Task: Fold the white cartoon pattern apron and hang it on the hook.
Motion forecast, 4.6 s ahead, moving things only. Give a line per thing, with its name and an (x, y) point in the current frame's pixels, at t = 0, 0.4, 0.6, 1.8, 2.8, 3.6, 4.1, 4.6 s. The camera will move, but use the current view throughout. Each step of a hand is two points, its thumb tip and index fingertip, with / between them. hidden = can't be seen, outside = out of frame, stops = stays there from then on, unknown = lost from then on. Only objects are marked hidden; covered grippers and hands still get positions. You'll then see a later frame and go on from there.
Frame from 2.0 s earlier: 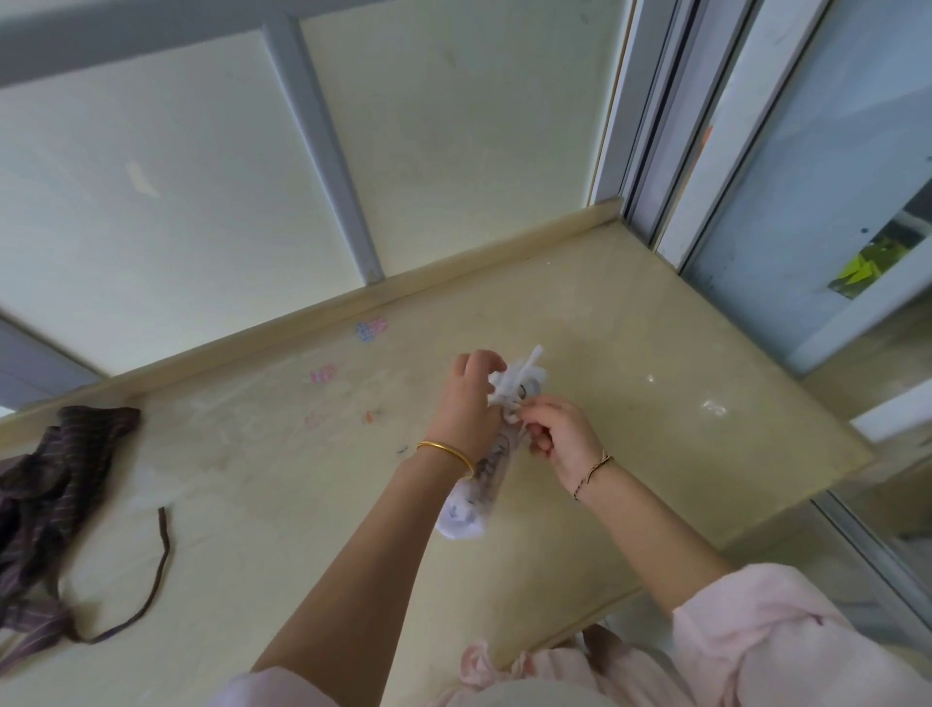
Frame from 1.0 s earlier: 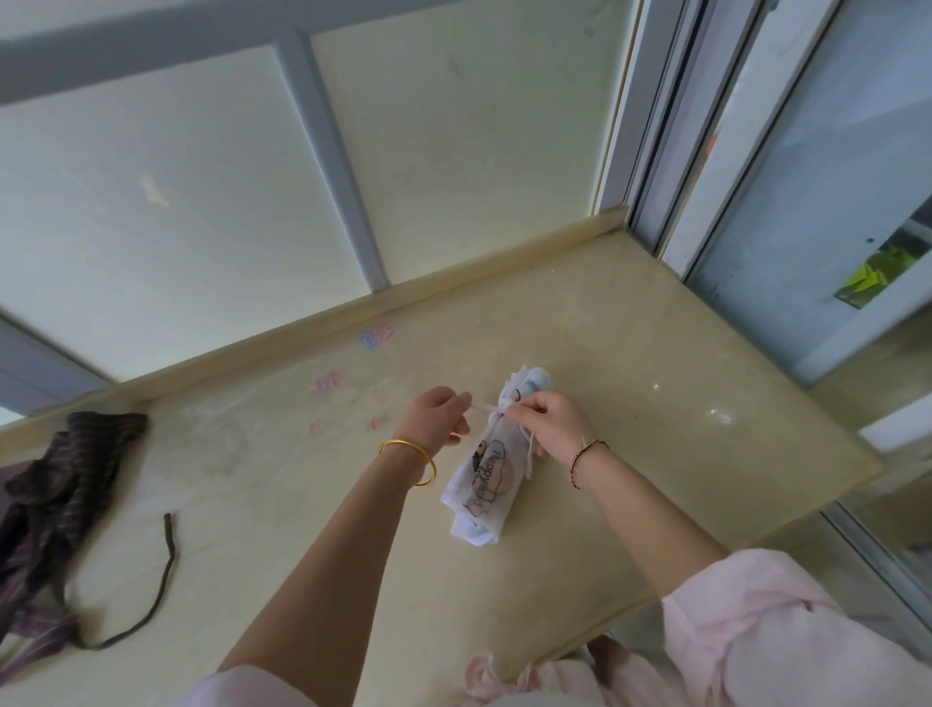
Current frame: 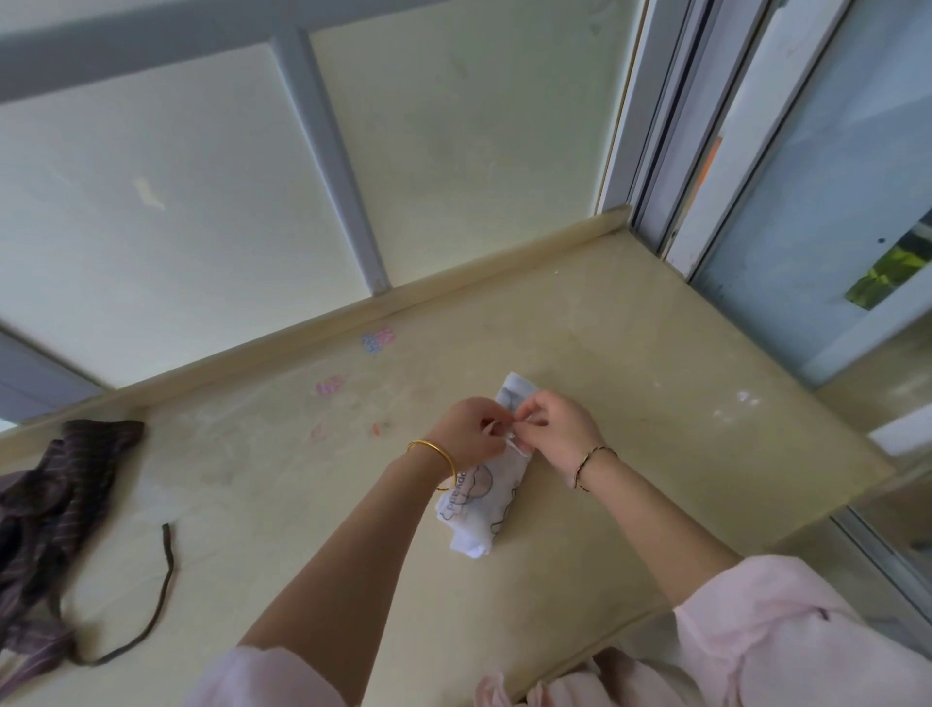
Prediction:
white cartoon pattern apron: (488, 469) (494, 473) (494, 475) (510, 489) (512, 493) (353, 107) outside hidden
left hand: (499, 435)/(510, 430) (491, 416)/(499, 433) (500, 411)/(498, 426) (481, 435)/(492, 428) (434, 429)/(425, 421) (315, 87)/(333, 78) outside unknown
right hand: (512, 425)/(517, 422) (532, 405)/(523, 396) (499, 420)/(499, 422) (492, 437)/(505, 444) (533, 444)/(537, 450) (361, 70)/(292, 117) outside unknown

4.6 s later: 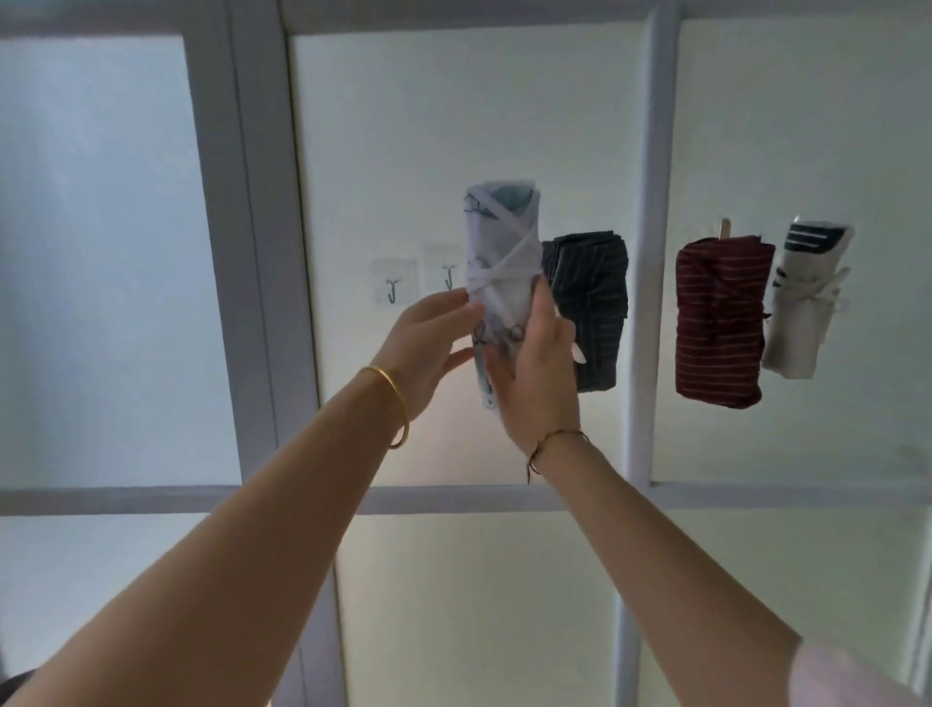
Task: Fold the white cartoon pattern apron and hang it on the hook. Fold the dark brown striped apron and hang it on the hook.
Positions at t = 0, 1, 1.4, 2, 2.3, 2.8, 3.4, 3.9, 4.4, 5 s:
white cartoon pattern apron: (504, 289) (510, 346) (545, 438) stops
left hand: (483, 311)/(492, 298) (467, 417)/(477, 380) outside outside outside outside outside outside outside outside
right hand: (482, 326)/(539, 269) (503, 422)/(549, 373) outside outside outside outside outside outside outside outside

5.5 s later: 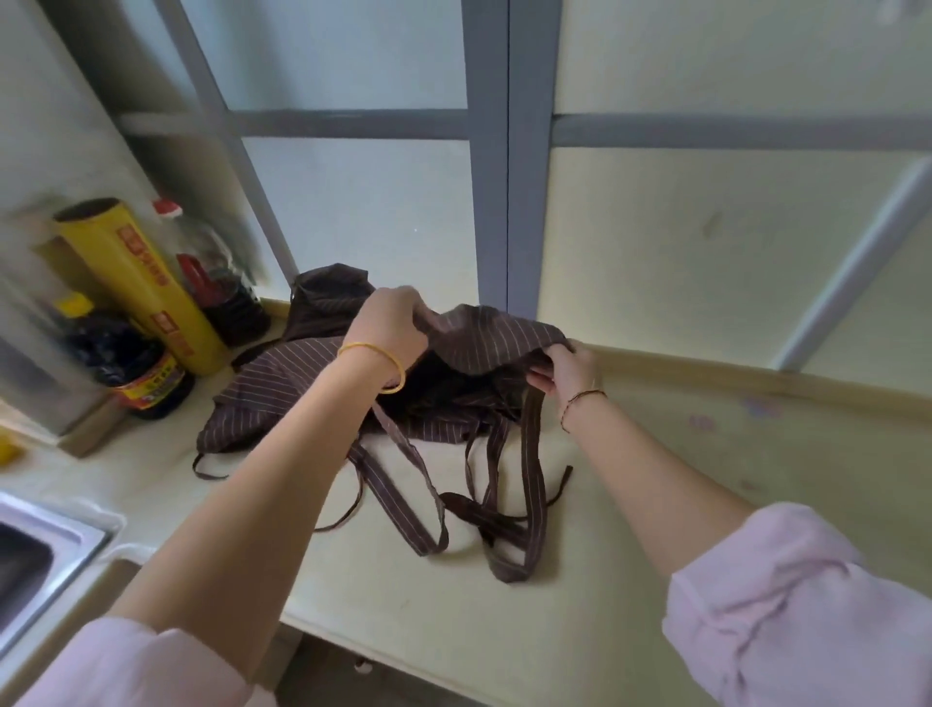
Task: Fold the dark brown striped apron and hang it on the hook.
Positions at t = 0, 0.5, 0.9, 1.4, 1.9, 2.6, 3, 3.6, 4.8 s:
dark brown striped apron: (386, 379) (428, 559) outside outside outside outside outside (496, 474) (670, 516)
left hand: (414, 330)/(427, 314) (575, 583)/(597, 579) outside outside outside outside (528, 590)/(550, 577) (450, 170)/(467, 139) (662, 490)/(669, 468)
right hand: (545, 351)/(541, 348) (581, 456)/(557, 480) outside outside outside outside outside/(807, 688) (505, 168)/(478, 155) (782, 508)/(775, 473)

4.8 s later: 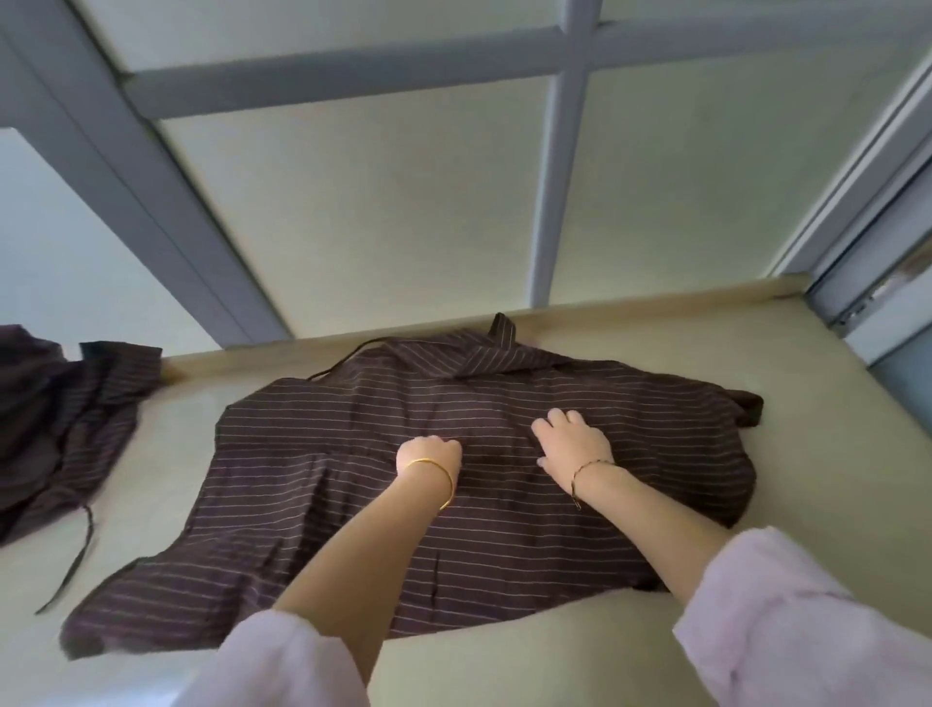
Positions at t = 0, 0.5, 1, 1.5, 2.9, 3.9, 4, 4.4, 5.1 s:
dark brown striped apron: (451, 496) (491, 516) (468, 492) (446, 485) (452, 491) (427, 513) (425, 517) (445, 527) (454, 516)
left hand: (438, 474)/(446, 445) (467, 456)/(455, 465) (422, 369)/(416, 367) (334, 298)/(332, 293) (416, 416)/(405, 401) (576, 586)/(545, 566) (620, 670)/(581, 606) (562, 555)/(558, 551) (513, 509)/(516, 519)
right hand: (542, 450)/(535, 416) (515, 414)/(502, 396) (493, 311)/(497, 316) (547, 298)/(548, 302) (532, 487)/(525, 471) (649, 588)/(650, 580) (671, 602)/(676, 593) (665, 600)/(675, 575) (566, 552)/(556, 543)

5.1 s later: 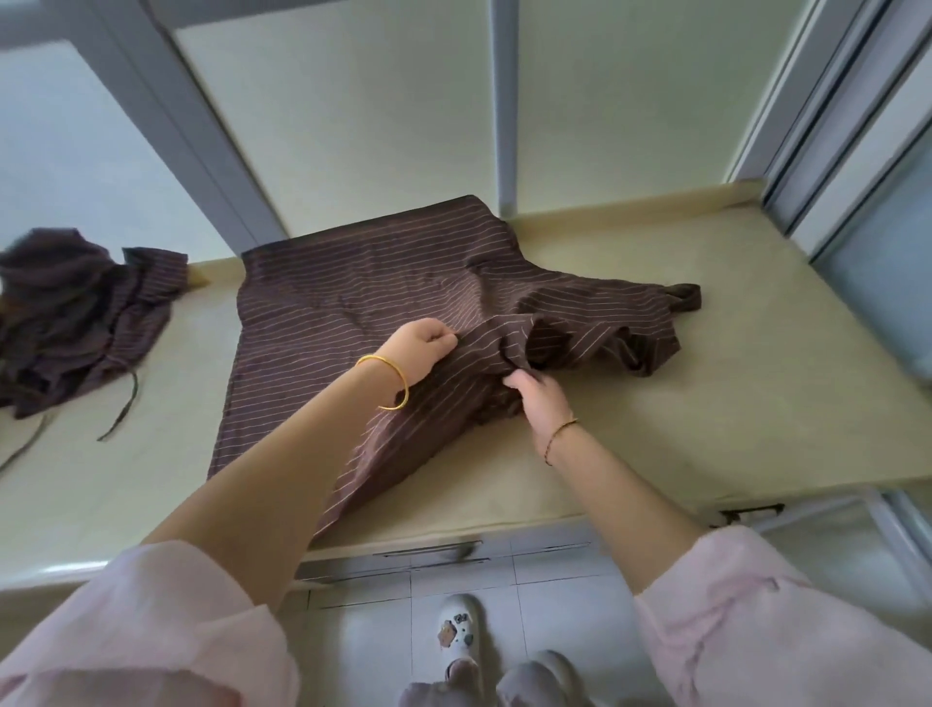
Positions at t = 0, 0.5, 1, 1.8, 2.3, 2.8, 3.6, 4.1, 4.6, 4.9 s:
dark brown striped apron: (408, 343) (423, 404) (430, 414) (419, 369) (425, 362) (406, 378) (450, 327) (450, 346) (477, 353) (473, 361)
left hand: (453, 333)/(457, 345) (488, 447)/(474, 415) (584, 437)/(554, 386) (624, 289)/(582, 289) (485, 280)/(485, 287) (454, 299)/(459, 303) (612, 257)/(609, 286) (594, 338)/(598, 340) (601, 376)/(601, 360) (595, 376)/(599, 363)
right hand: (501, 378)/(495, 374) (576, 517)/(581, 523) (599, 534)/(579, 524) (601, 340)/(585, 324) (597, 310)/(605, 307) (523, 321)/(524, 310) (668, 165)/(675, 158) (663, 332)/(680, 313) (776, 338)/(760, 333) (668, 338)/(658, 326)

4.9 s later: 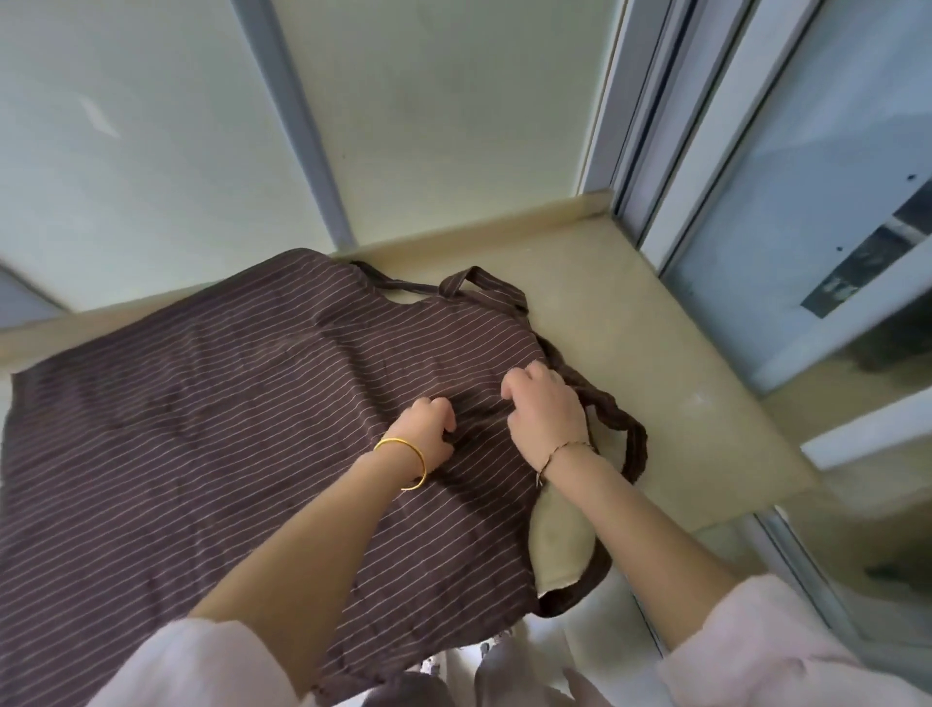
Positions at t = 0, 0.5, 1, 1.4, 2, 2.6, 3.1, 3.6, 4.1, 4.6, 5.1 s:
dark brown striped apron: (291, 459) (279, 501) (279, 517) (268, 571) (238, 521) (229, 505) (244, 379) (239, 391) (245, 506) (254, 494) (262, 477)
left hand: (450, 440)/(453, 423) (432, 517)/(426, 517) (398, 651)/(402, 650) outside/(415, 656) (167, 650)/(188, 625) outside (166, 389)/(153, 363) (225, 508)/(241, 458) (255, 488)/(246, 507) (278, 336)/(284, 326) (335, 307)/(350, 308)
right hand: (514, 396)/(504, 382) (494, 577)/(495, 588) (497, 626)/(506, 600) (497, 622)/(499, 636) (416, 620)/(396, 609) (297, 409)/(308, 430) (299, 323)/(297, 297) (349, 446)/(306, 390) (291, 497)/(302, 483) (341, 338)/(346, 326) (338, 363)/(344, 353)

